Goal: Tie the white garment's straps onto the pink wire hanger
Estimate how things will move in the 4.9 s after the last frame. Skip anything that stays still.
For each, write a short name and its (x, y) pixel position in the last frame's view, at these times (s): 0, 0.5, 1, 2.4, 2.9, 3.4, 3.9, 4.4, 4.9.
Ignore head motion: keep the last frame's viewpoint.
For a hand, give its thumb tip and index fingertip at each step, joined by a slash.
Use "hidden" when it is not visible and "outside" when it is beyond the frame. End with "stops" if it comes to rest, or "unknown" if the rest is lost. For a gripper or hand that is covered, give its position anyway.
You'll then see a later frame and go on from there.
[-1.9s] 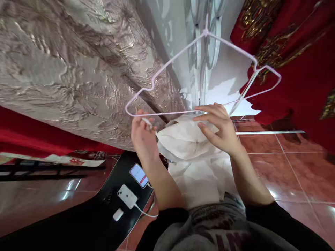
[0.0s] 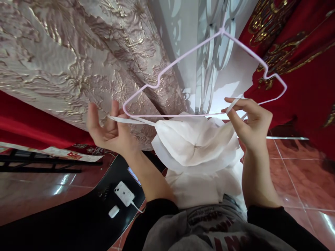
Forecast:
pink wire hanger: (210, 77) (214, 77) (214, 74) (215, 75) (215, 75) (218, 76) stops
white garment with straps: (200, 159) (203, 159) (205, 157) (206, 158) (202, 157) (209, 156) (214, 156) (204, 157) (205, 157)
left hand: (121, 109)/(91, 108) (150, 80)/(144, 59) (151, 107)/(156, 111) (159, 114)/(166, 116) (152, 118)/(154, 112) (158, 114)/(161, 116) (160, 113)/(163, 110) (139, 121)/(124, 111) (156, 91)/(154, 87)
right hand: (226, 109)/(225, 103) (223, 112)/(226, 99) (233, 112)/(246, 92) (207, 118)/(202, 110) (206, 124)/(201, 116) (265, 92)/(264, 90) (266, 95)/(270, 78) (233, 103)/(230, 91) (227, 108)/(225, 96)

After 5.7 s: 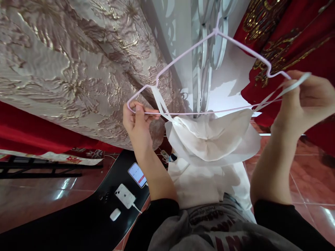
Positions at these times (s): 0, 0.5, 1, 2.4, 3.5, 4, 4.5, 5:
pink wire hanger: (214, 75) (213, 75) (210, 71) (210, 76) (213, 75) (221, 73) (219, 75) (213, 75)
white garment with straps: (209, 158) (207, 157) (205, 156) (204, 156) (214, 155) (205, 157) (202, 158) (203, 158)
left hand: (140, 102)/(141, 108) (142, 105)/(142, 103) (175, 114)/(166, 113) (166, 114)/(170, 117) (165, 113)/(169, 119) (148, 128)/(148, 117) (160, 95)/(165, 93) (148, 115)/(158, 116)
right hand: (286, 81)/(292, 72) (274, 79)/(277, 70) (206, 111)/(201, 105) (232, 115)/(233, 102) (332, 102)/outside (225, 111)/(214, 117) (221, 116)/(214, 122) (214, 119)/(205, 119)

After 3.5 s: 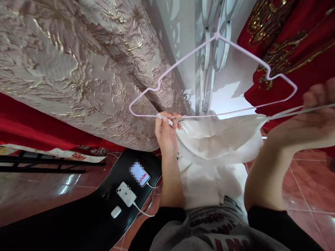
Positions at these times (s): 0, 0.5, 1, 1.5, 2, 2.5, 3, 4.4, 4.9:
pink wire hanger: (214, 77) (222, 75) (220, 78) (214, 77) (212, 78) (219, 77) (213, 77) (210, 79) (218, 78)
white garment with straps: (214, 157) (205, 158) (202, 159) (203, 160) (213, 160) (208, 160) (206, 160) (209, 160) (213, 158)
left hand: (166, 114)/(170, 120) (149, 128)/(150, 117) (161, 97)/(166, 95) (149, 115)/(159, 117) (143, 114)/(154, 118) (152, 115)/(162, 117) (152, 130)/(165, 124) (155, 115)/(163, 122) (164, 116)/(171, 125)
right hand: outside (226, 113)/(215, 119) (222, 118)/(214, 124) (215, 121)/(205, 121) (278, 86)/(285, 74) (236, 109)/(233, 98) (208, 121)/(203, 113) (251, 105)/(257, 108) (316, 79)/outside

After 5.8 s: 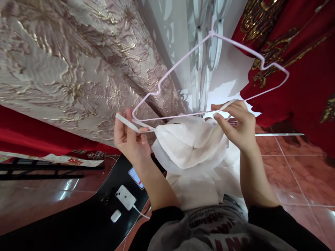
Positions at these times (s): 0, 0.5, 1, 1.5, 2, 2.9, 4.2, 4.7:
pink wire hanger: (211, 75) (212, 75) (210, 75) (212, 76) (211, 70) (200, 76) (210, 77) (211, 74)
white garment with straps: (198, 159) (200, 159) (202, 160) (207, 159) (205, 158) (200, 159) (210, 156) (200, 157)
left hand: (135, 122)/(123, 113) (151, 96)/(157, 95) (144, 113)/(158, 119) (143, 113)/(155, 120) (164, 116)/(168, 113) (155, 115)/(162, 112) (159, 113)/(166, 120) (137, 124)/(130, 116)
right hand: (214, 115)/(209, 112) (214, 116)/(211, 115) (241, 106)/(243, 97) (276, 75)/(272, 71) (209, 110)/(205, 106) (206, 127)/(200, 123) (235, 82)/(234, 68) (215, 113)/(214, 110)

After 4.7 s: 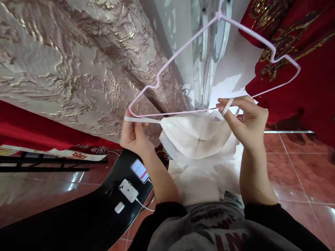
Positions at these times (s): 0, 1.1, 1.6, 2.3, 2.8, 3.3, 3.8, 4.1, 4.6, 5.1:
pink wire hanger: (216, 66) (214, 66) (220, 58) (219, 62) (207, 68) (205, 66) (206, 69) (212, 68) (209, 65) (216, 66)
white garment with straps: (202, 155) (214, 153) (207, 152) (199, 153) (208, 153) (207, 154) (206, 155) (210, 154) (206, 156) (197, 157)
left hand: (138, 120)/(129, 112) (142, 105)/(151, 110) (163, 110)/(166, 111) (137, 110)/(142, 102) (161, 109)/(168, 113) (159, 109)/(167, 113) (157, 109)/(165, 113) (158, 108)/(167, 114) (165, 114)/(165, 109) (129, 98)/(130, 90)
right hand: (219, 108)/(218, 105) (304, 80)/(325, 67) (230, 102)/(220, 94) (210, 115)/(208, 117) (243, 113)/(242, 108) (236, 111)/(237, 106) (252, 104)/(253, 96) (278, 66)/(268, 64) (229, 105)/(231, 95) (213, 113)/(219, 94)

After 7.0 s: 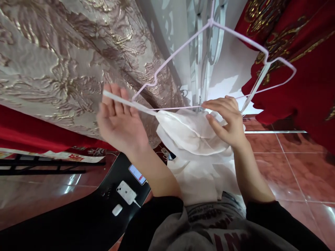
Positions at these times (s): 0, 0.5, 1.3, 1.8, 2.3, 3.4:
pink wire hanger: (211, 68) (196, 68) (200, 70) (202, 69) (209, 68) (205, 70)
white garment with straps: (199, 153) (202, 154) (204, 153) (204, 155) (198, 156) (210, 156)
left hand: (95, 103)/(108, 92) (159, 109)/(166, 113) (164, 108)/(169, 114) (170, 114)/(171, 108) (128, 94)/(130, 90) (141, 105)/(147, 111)
right hand: (208, 117)/(201, 110) (236, 116)/(240, 110) (287, 84)/(300, 44) (220, 105)/(207, 106) (218, 109)/(211, 110) (273, 78)/(272, 75)

